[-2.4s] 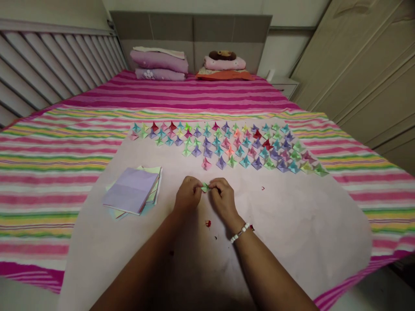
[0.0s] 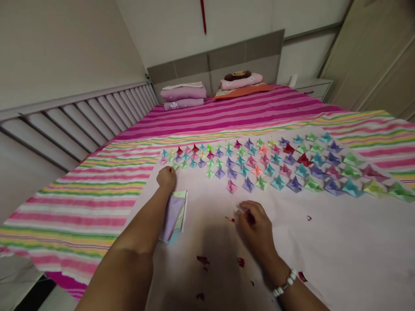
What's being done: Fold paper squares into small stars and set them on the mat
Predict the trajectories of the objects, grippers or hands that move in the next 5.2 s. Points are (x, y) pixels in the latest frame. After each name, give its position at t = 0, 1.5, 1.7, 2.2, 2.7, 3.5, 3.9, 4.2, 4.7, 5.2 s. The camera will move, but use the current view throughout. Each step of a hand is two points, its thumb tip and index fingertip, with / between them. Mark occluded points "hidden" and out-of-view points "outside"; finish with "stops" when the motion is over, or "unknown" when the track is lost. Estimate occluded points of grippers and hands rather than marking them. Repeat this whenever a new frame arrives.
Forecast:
lavender paper square: (172, 216) (159, 221) (159, 222) (118, 228) hidden hidden hidden hidden hidden outside
left hand: (173, 170)/(174, 169) (175, 224)/(166, 208) (174, 223)/(165, 209) (129, 215)/(134, 213) (156, 231)/(162, 224) outside outside outside outside (225, 297)/(219, 259)
right hand: (241, 211)/(239, 206) (238, 213)/(238, 210) (238, 213)/(238, 210) (238, 214)/(238, 210) (230, 229)/(229, 223) (276, 289)/(268, 290) (266, 287)/(257, 280) unknown

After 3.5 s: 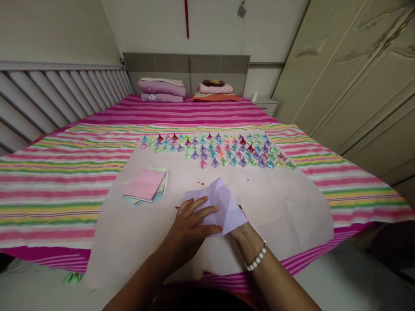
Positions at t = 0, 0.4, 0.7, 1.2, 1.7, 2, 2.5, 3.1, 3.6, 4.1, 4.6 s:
lavender paper square: (217, 206) (219, 211) (212, 202) (218, 216) (203, 200) (198, 202) (193, 206) (190, 205) (195, 206) (203, 209) (203, 211)
left hand: (205, 226)/(219, 230) (203, 232)/(216, 231) (194, 212)/(201, 219) (199, 223)/(202, 220) (195, 210)/(192, 201) (191, 202)/(194, 198) (195, 202)/(193, 189) (196, 207)/(201, 197) (204, 211)/(208, 208) (204, 216)/(192, 195) (201, 211)/(199, 206)

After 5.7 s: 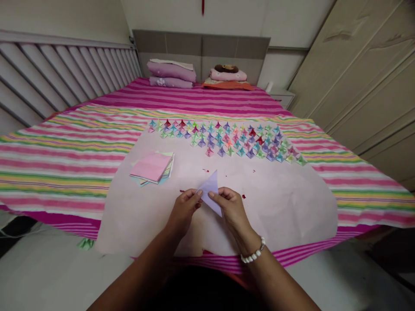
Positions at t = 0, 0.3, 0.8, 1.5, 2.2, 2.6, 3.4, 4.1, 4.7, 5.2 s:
lavender paper square: (210, 191) (209, 194) (210, 202) (211, 195) (208, 200) (208, 186) (209, 191) (209, 190) (210, 190) (208, 193)
left hand: (204, 191)/(202, 197) (203, 191)/(202, 198) (205, 196)/(204, 204) (209, 192)/(210, 196) (204, 200)/(209, 190) (200, 186)/(205, 187) (209, 191)/(209, 188) (206, 195)/(205, 182) (207, 197)/(210, 193) (209, 197)/(210, 194)
right hand: (208, 194)/(212, 197) (212, 191)/(212, 199) (215, 190)/(214, 195) (211, 197)/(209, 197) (215, 195)/(211, 192) (217, 189)/(215, 190) (207, 198)/(209, 200) (208, 198)/(211, 201) (209, 198)/(210, 200) (207, 200)/(207, 204)

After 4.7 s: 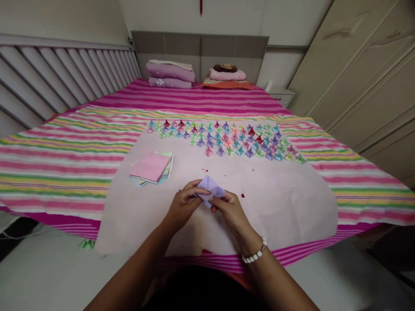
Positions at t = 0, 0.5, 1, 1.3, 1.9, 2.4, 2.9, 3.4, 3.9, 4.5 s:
left hand: (206, 196)/(209, 193) (208, 197)/(209, 194) (201, 198)/(213, 195) (204, 203)/(215, 194) (204, 188)/(207, 195) (207, 199)/(209, 190) (208, 197)/(210, 192) (207, 195)/(210, 196) (202, 186)/(205, 188) (207, 194)/(209, 195)
right hand: (208, 197)/(209, 200) (206, 199)/(206, 204) (211, 199)/(209, 203) (210, 198)/(209, 199) (209, 194)/(212, 198) (211, 194)/(214, 199) (210, 196)/(212, 199) (210, 197)/(214, 186) (215, 192)/(217, 191) (218, 187)/(215, 192)

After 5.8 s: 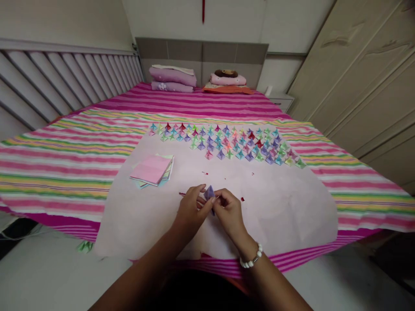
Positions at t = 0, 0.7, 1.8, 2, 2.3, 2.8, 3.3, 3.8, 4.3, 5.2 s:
left hand: (212, 199)/(208, 186) (204, 201)/(209, 190) (208, 202)/(213, 201) (208, 199)/(209, 197) (208, 198)/(206, 194) (208, 194)/(207, 197) (208, 198)/(210, 191) (207, 202)/(215, 199) (210, 202)/(210, 194) (206, 198)/(202, 198)
right hand: (212, 199)/(210, 200) (213, 203)/(203, 201) (216, 193)/(215, 194) (216, 192)/(213, 195) (208, 200)/(213, 201) (205, 203)/(211, 208) (209, 199)/(212, 206) (210, 201)/(211, 205) (210, 199)/(211, 206) (211, 197)/(216, 199)

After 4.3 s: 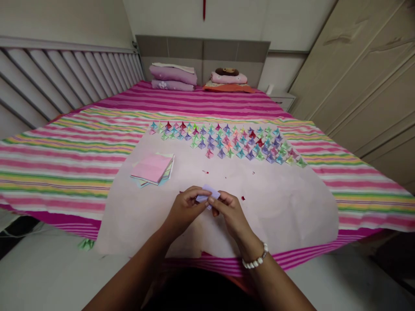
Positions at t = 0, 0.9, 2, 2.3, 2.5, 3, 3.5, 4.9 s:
left hand: (211, 201)/(211, 192) (207, 197)/(203, 197) (206, 198)/(209, 197) (207, 198)/(203, 199) (206, 196)/(207, 192) (208, 198)/(207, 192) (207, 199)/(202, 198) (211, 200)/(214, 198)
right hand: (210, 198)/(211, 205) (212, 196)/(216, 198) (210, 199)/(209, 197) (209, 200)/(213, 202) (210, 199)/(216, 202) (214, 192)/(213, 200) (211, 198)/(210, 199) (215, 194)/(211, 197)

